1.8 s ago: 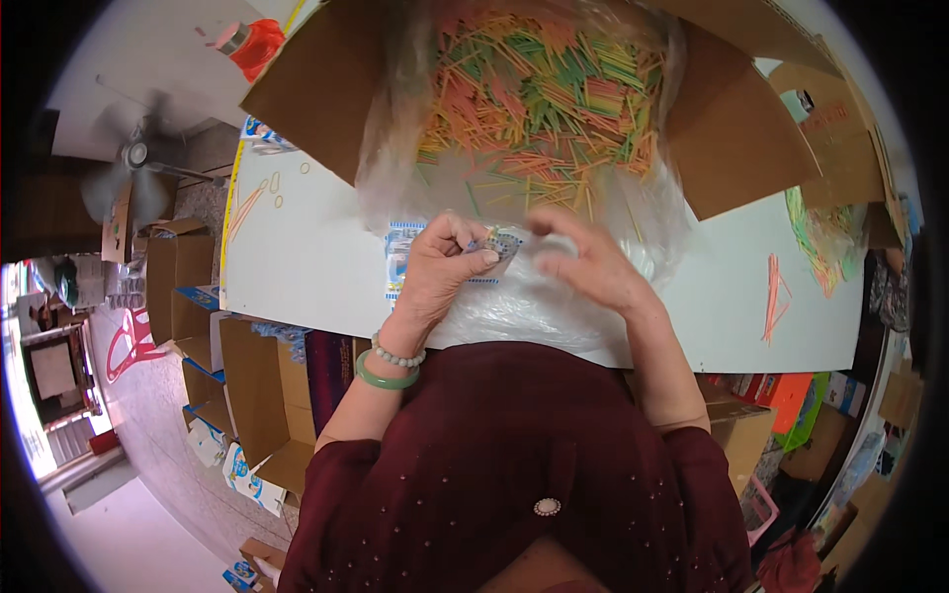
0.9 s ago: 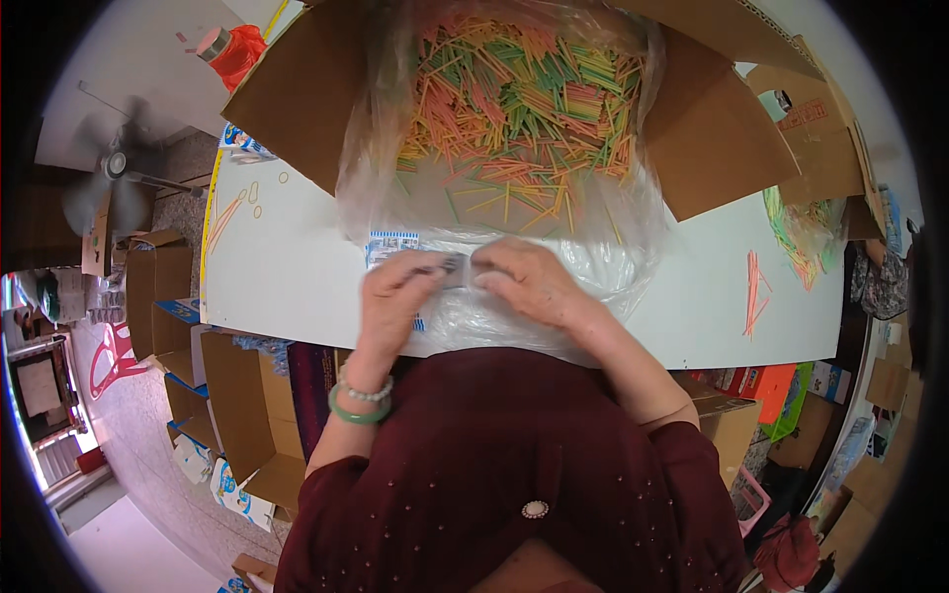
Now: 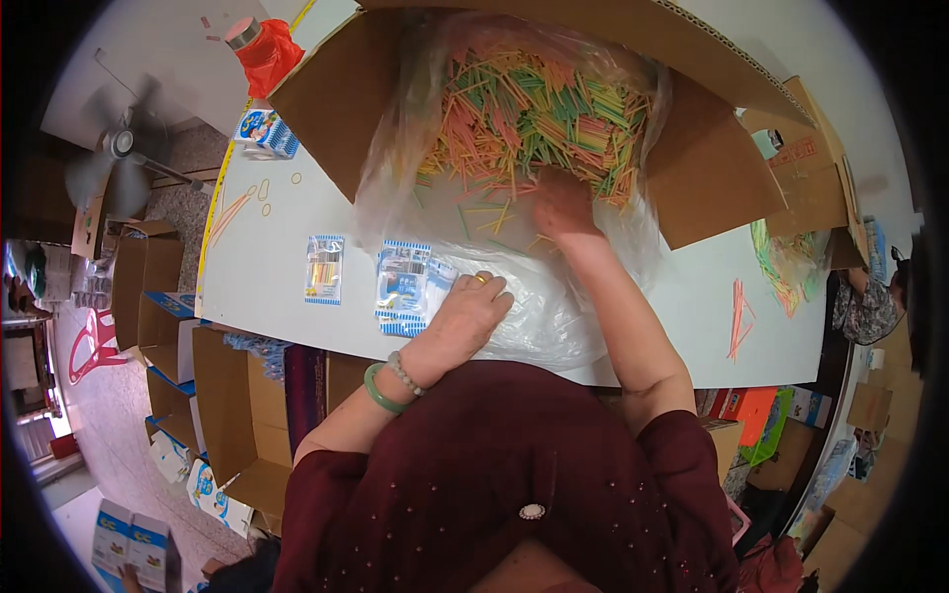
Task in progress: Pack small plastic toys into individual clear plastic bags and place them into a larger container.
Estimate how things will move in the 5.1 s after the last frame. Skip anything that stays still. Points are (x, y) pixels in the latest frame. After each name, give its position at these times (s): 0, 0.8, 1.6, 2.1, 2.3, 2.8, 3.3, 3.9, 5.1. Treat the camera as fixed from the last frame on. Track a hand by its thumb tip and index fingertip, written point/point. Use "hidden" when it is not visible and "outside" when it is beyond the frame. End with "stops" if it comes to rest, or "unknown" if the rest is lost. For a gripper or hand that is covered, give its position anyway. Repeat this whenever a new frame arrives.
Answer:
bunch of colored plastic sticks: hidden hidden hidden hidden hidden hidden (598, 199) hidden (548, 250)
left hand: (496, 315)/(502, 307) (510, 247)/(497, 218) (509, 274)/(509, 271) (513, 277)/(511, 274) (509, 276)/(507, 272) (510, 276)/(510, 272) (507, 275)/(508, 269) (522, 264)/(535, 238) (513, 282)/(508, 289)
right hand: (540, 188)/(546, 178) (541, 188)/(534, 162) (510, 210)/(511, 186) (520, 225)/(523, 212) (526, 231)/(525, 221) (543, 215)/(549, 206) (579, 202)/(581, 200) (500, 257)/(502, 242) (530, 247)/(528, 247)

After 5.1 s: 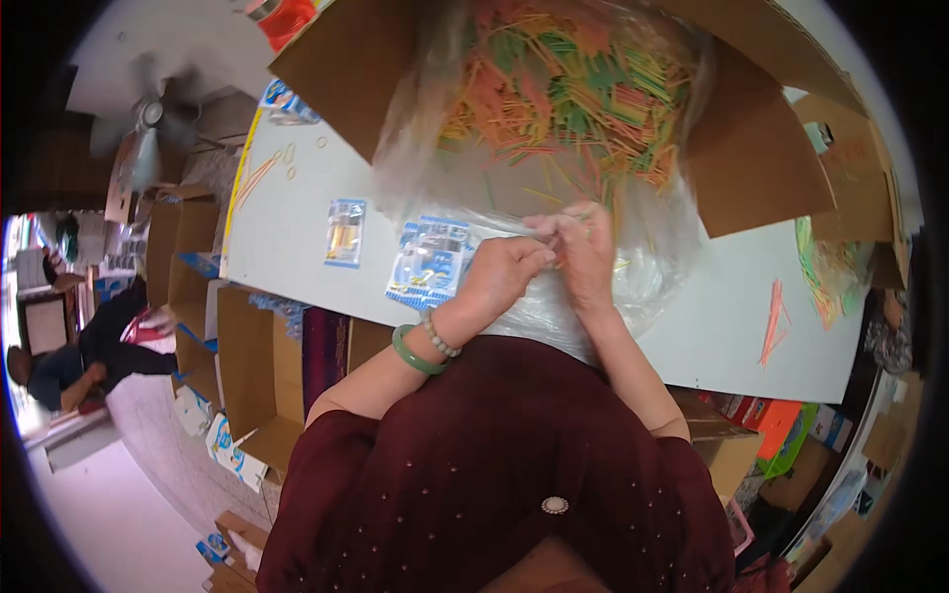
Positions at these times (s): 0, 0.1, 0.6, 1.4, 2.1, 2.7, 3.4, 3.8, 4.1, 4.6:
blue-edged clear packet: (430, 259) (430, 259) (420, 237) (510, 225) (542, 230) (515, 260) (524, 279) (529, 269) (518, 296) (525, 307)
bunch of colored plastic sticks: (571, 222) (570, 233) hidden hidden hidden (549, 220) (542, 239) (530, 244) hidden hidden
left hand: (534, 254)/(529, 261) (491, 258)/(478, 248) (427, 244)/(399, 240) (504, 235)/(491, 227) (519, 244)/(516, 236) (494, 256)/(486, 264) (526, 268)/(505, 284) (528, 268)/(526, 272) (511, 244)/(530, 246) (529, 311)/(526, 285)
right hand: (552, 219)/(550, 218) (549, 237)/(549, 232) (535, 236)/(534, 235) (517, 224)/(522, 228) (568, 229)/(563, 218) (571, 174)/(555, 168) (563, 201)/(559, 207) (543, 220)/(538, 228) (522, 248)/(518, 228) (535, 277)/(526, 251)

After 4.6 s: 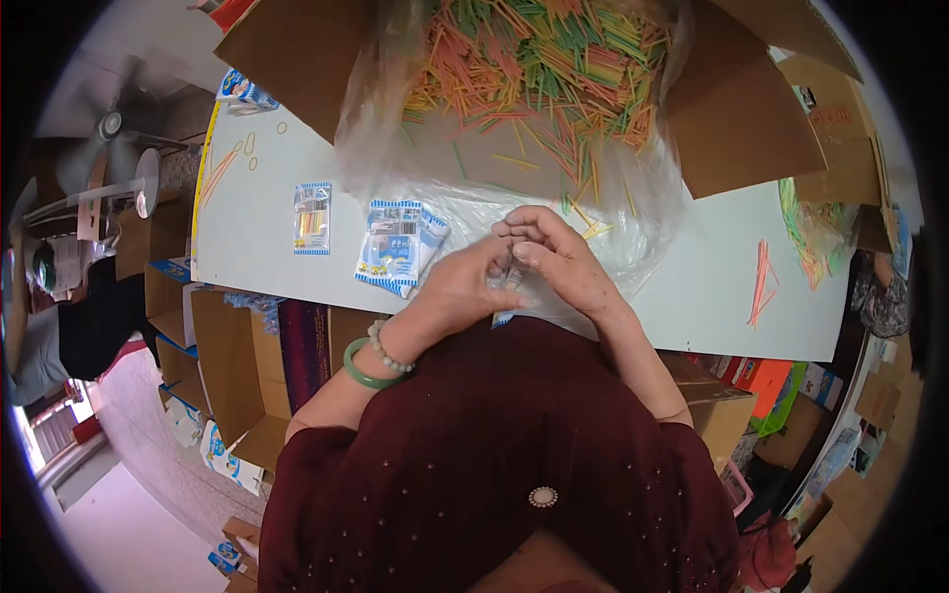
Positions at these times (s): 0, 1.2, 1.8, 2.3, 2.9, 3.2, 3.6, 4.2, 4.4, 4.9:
blue-edged clear packet: (509, 282) (525, 229) (404, 234) (318, 204) (316, 227) stops
left hand: (513, 286)/(508, 258) (512, 243)/(512, 232) (396, 244)/(389, 256) (363, 213)/(350, 188) (537, 300)/(564, 284) (528, 313)/(549, 302) (524, 310)/(531, 303) (564, 284)/(575, 260) (564, 289)/(575, 269) (566, 279)/(575, 262)
right hand: (517, 250)/(506, 223) (520, 244)/(514, 239) (438, 272)/(436, 268) (584, 200)/(583, 196) (592, 228)/(586, 210) (549, 177)/(545, 166) (540, 192)/(529, 176) (562, 157)/(560, 139) (560, 148)/(562, 116) (554, 138)/(564, 89)

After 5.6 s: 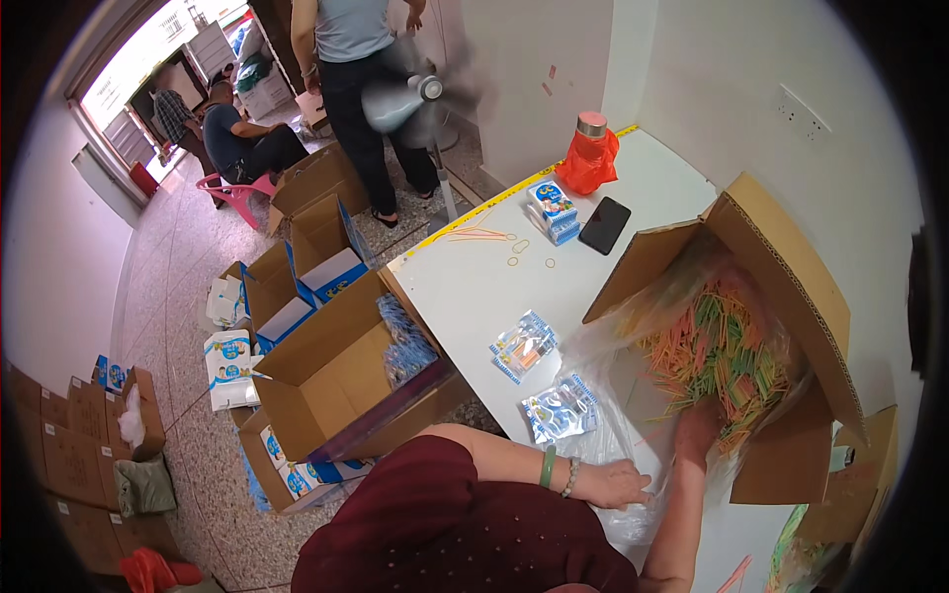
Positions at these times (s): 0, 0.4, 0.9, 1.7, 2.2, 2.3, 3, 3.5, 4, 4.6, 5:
bunch of colored plastic sticks: hidden hidden hidden hidden hidden hidden hidden hidden (673, 444) (655, 430) (631, 439)
left hand: (621, 510)/(642, 499) (621, 507)/(641, 495) (619, 498)/(632, 490) (613, 496)/(623, 491) (626, 509)/(646, 498) (627, 507)/(646, 496) (625, 506)/(641, 494) (613, 500)/(624, 495) (600, 497)/(619, 492) (643, 435)/(649, 421) (636, 429)/(644, 424)
right hand: (694, 407)/(706, 401) (685, 401)/(693, 396) (684, 405)/(687, 402) (674, 395)/(675, 384) (681, 410)/(687, 398) (687, 408)/(693, 399) (685, 423)/(689, 418) (678, 421)/(690, 405) (678, 444)/(683, 441) (648, 435)/(646, 430) (628, 437)/(637, 431)

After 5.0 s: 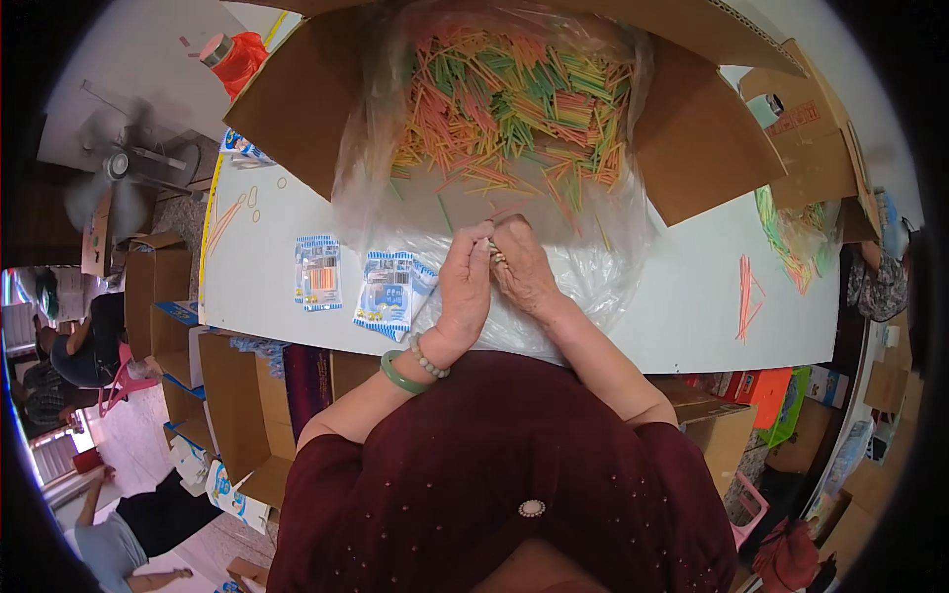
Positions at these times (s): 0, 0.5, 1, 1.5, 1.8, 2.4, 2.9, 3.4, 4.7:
blue-edged clear packet: (385, 289) (385, 289) (385, 289) (385, 289) (385, 289) (385, 289) (385, 289) (399, 285) (499, 246)
bunch of colored plastic sticks: (495, 252) (509, 250) (540, 242) (531, 243) (537, 243) (545, 247) (544, 240) (543, 233) hidden
left hand: (484, 242)/(491, 229) (500, 253)/(503, 235) (492, 288)/(487, 281) (486, 266)/(483, 267) (507, 256)/(512, 251) (407, 259)/(396, 245) (360, 265)/(327, 259) (392, 269)/(382, 277) (499, 255)/(490, 255)
right hand: (490, 252)/(493, 239) (502, 256)/(505, 241) (518, 240)/(525, 234) (518, 248)/(520, 236) (520, 245)/(519, 239) (533, 241)/(534, 239) (521, 237)/(521, 233) (532, 233)/(529, 234) (509, 249)/(510, 248)

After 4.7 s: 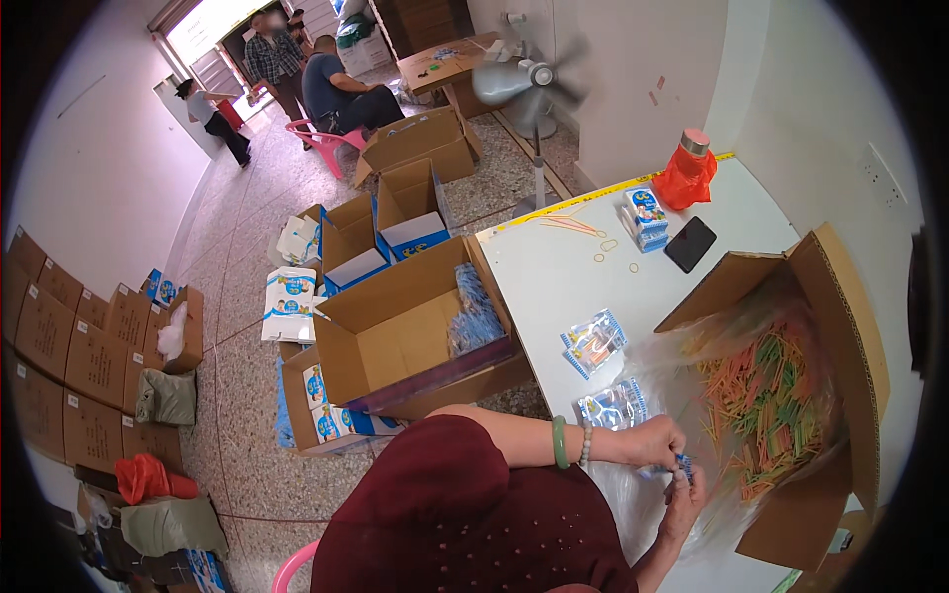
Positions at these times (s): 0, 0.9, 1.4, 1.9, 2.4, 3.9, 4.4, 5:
blue-edged clear packet: (678, 464) (674, 471) (670, 486) (677, 467) (672, 469) (608, 338) (588, 343) (588, 343)
bunch of colored plastic sticks: hidden (713, 478) (695, 478) (684, 472) (675, 467) hidden (580, 344) (580, 344)
left hand: (669, 467)/(664, 461) (662, 459)/(655, 458) (666, 478)/(659, 476) (672, 460)/(675, 466) (670, 459)/(677, 463) (618, 352)/(611, 352) (616, 421)/(611, 390) (607, 392)/(617, 384)
right hand: (678, 471)/(677, 471) (738, 480)/(731, 478) (717, 477)/(712, 478) (676, 470)/(686, 461) (678, 484)/(680, 480) (639, 467)/(637, 466) (667, 479)/(664, 480) (668, 487)/(668, 484)

